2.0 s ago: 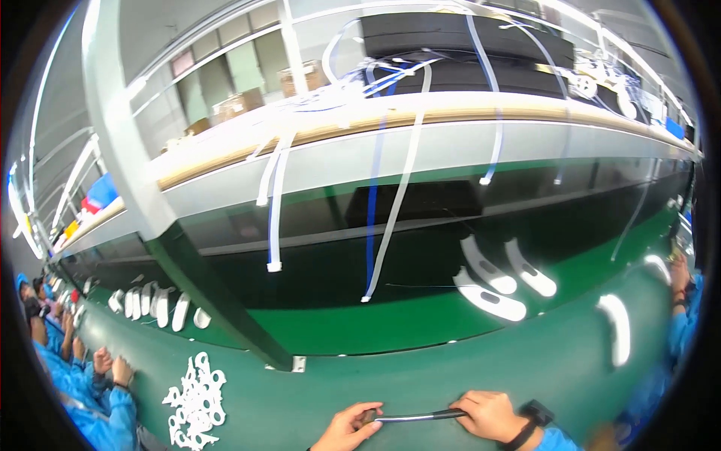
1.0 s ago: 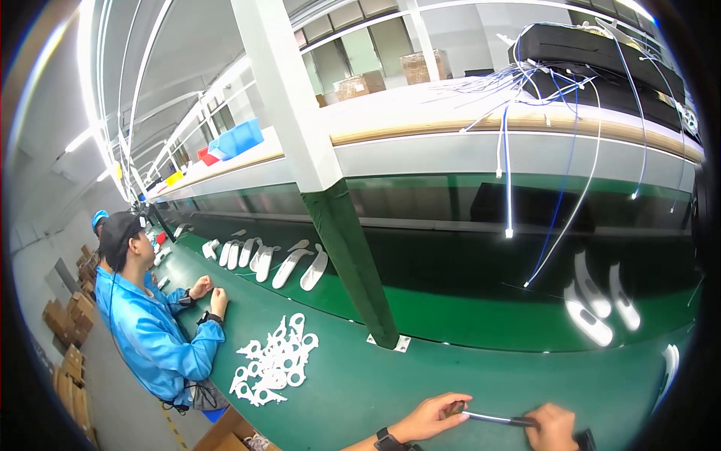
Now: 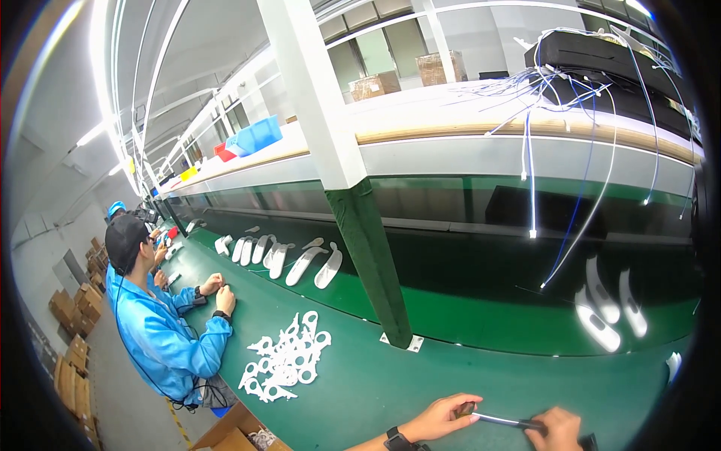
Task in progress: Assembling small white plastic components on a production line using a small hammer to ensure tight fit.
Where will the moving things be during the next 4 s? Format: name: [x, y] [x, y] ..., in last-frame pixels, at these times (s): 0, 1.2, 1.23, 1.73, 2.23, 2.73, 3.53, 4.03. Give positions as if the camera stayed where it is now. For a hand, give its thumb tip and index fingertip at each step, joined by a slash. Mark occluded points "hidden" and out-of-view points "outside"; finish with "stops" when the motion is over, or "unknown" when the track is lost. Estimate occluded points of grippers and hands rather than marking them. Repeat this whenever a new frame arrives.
left hand: [477, 416]/[483, 399] [477, 417]/[482, 400] [477, 417]/[482, 400] [477, 417]/[482, 401] [476, 418]/[483, 401] [469, 420]/[476, 402] [466, 420]/[475, 402] [459, 419]/[470, 402]

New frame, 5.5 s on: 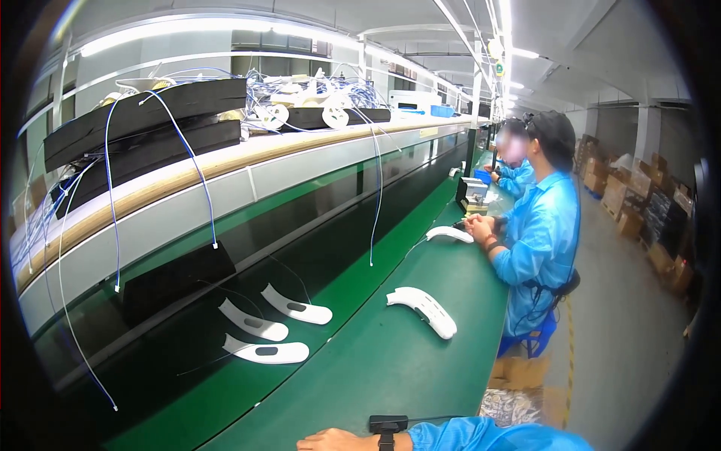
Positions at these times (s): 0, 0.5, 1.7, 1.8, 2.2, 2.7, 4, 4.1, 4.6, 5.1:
small mallet with yellow tip and black grip: hidden hidden outside outside outside outside [401, 371] [452, 376] [314, 395] [290, 429]

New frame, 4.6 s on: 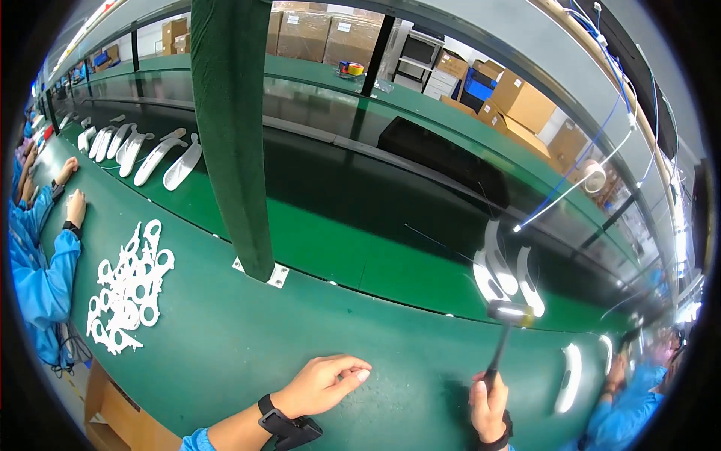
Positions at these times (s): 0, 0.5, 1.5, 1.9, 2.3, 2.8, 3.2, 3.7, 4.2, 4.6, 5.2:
small mallet with yellow tip and black grip: [498, 354] [433, 353] [460, 339] [579, 382] [483, 345] [433, 342] [422, 341] [411, 342] [408, 328] hidden hidden
left hand: [365, 375]/[368, 370] [364, 374]/[367, 370] [362, 374]/[367, 368] [368, 376]/[370, 369] [369, 376]/[369, 371] [367, 378]/[368, 371] [364, 378]/[368, 369] [348, 376]/[353, 368] [329, 359]/[335, 354] stops
right hand: [479, 381]/[476, 381] [457, 392]/[460, 384] [457, 389]/[473, 361] [510, 406]/[548, 384] [462, 394]/[483, 366] [435, 391]/[447, 368] [430, 392]/[443, 368] [422, 394]/[434, 369] [434, 374]/[445, 355] [417, 389]/[422, 369] [413, 391]/[418, 372]

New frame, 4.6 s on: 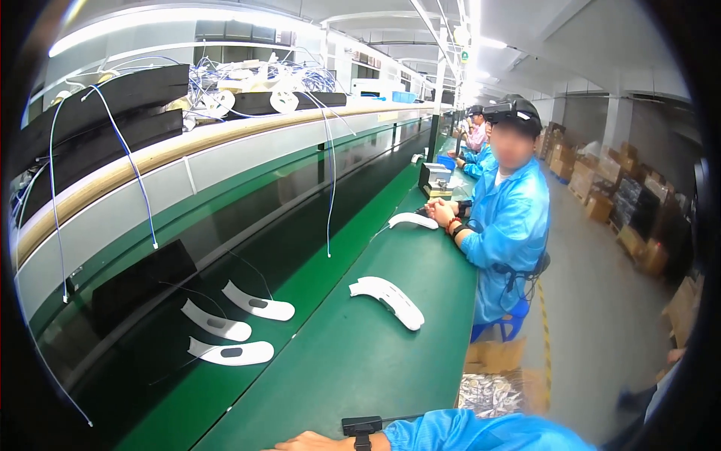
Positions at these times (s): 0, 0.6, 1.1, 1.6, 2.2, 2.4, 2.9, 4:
small mallet with yellow tip and black grip: hidden hidden hidden [224, 440] outside outside outside outside

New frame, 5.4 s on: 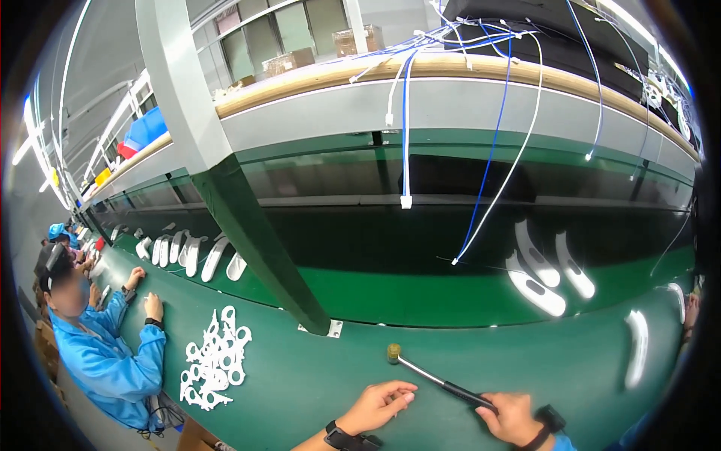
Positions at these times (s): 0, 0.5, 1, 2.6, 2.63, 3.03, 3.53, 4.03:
small mallet with yellow tip and black grip: [437, 381] [459, 381] [443, 373] [402, 348] [408, 344] [443, 335] [493, 327] [489, 322]
left hand: [411, 396]/[415, 389] [414, 396]/[417, 389] [420, 395]/[423, 385] [431, 398]/[428, 395] stops
right hand: [477, 411]/[482, 400] [485, 407]/[490, 394] [473, 402]/[478, 392] [434, 372]/[441, 365] [434, 372]/[442, 365] [449, 372]/[457, 364] [475, 378]/[477, 364] [474, 376]/[473, 358]

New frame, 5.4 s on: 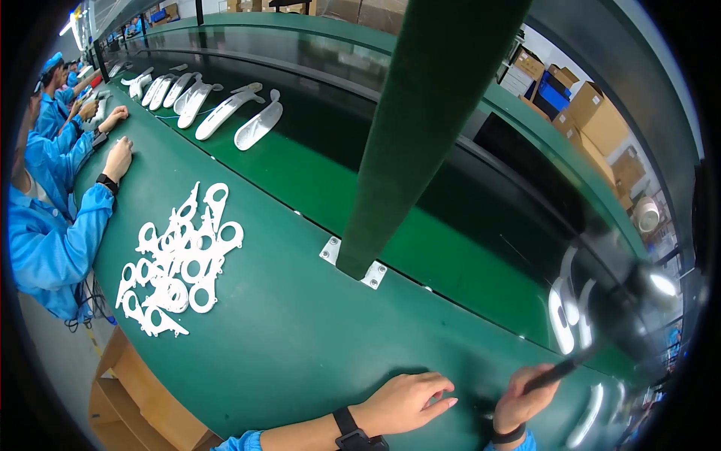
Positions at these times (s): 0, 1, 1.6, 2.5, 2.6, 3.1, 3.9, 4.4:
small mallet with yellow tip and black grip: [584, 355] [403, 347] hidden hidden hidden hidden hidden hidden
left hand: [454, 401]/[446, 392] [445, 402]/[449, 389] [407, 380]/[412, 376] [399, 366]/[403, 361] [399, 366]/[403, 361] [395, 365]/[400, 358] [397, 369]/[403, 364] [396, 369]/[403, 365]
right hand: [550, 389]/[535, 368] [443, 381]/[452, 364] [441, 398]/[452, 382] [432, 396]/[443, 384] stops

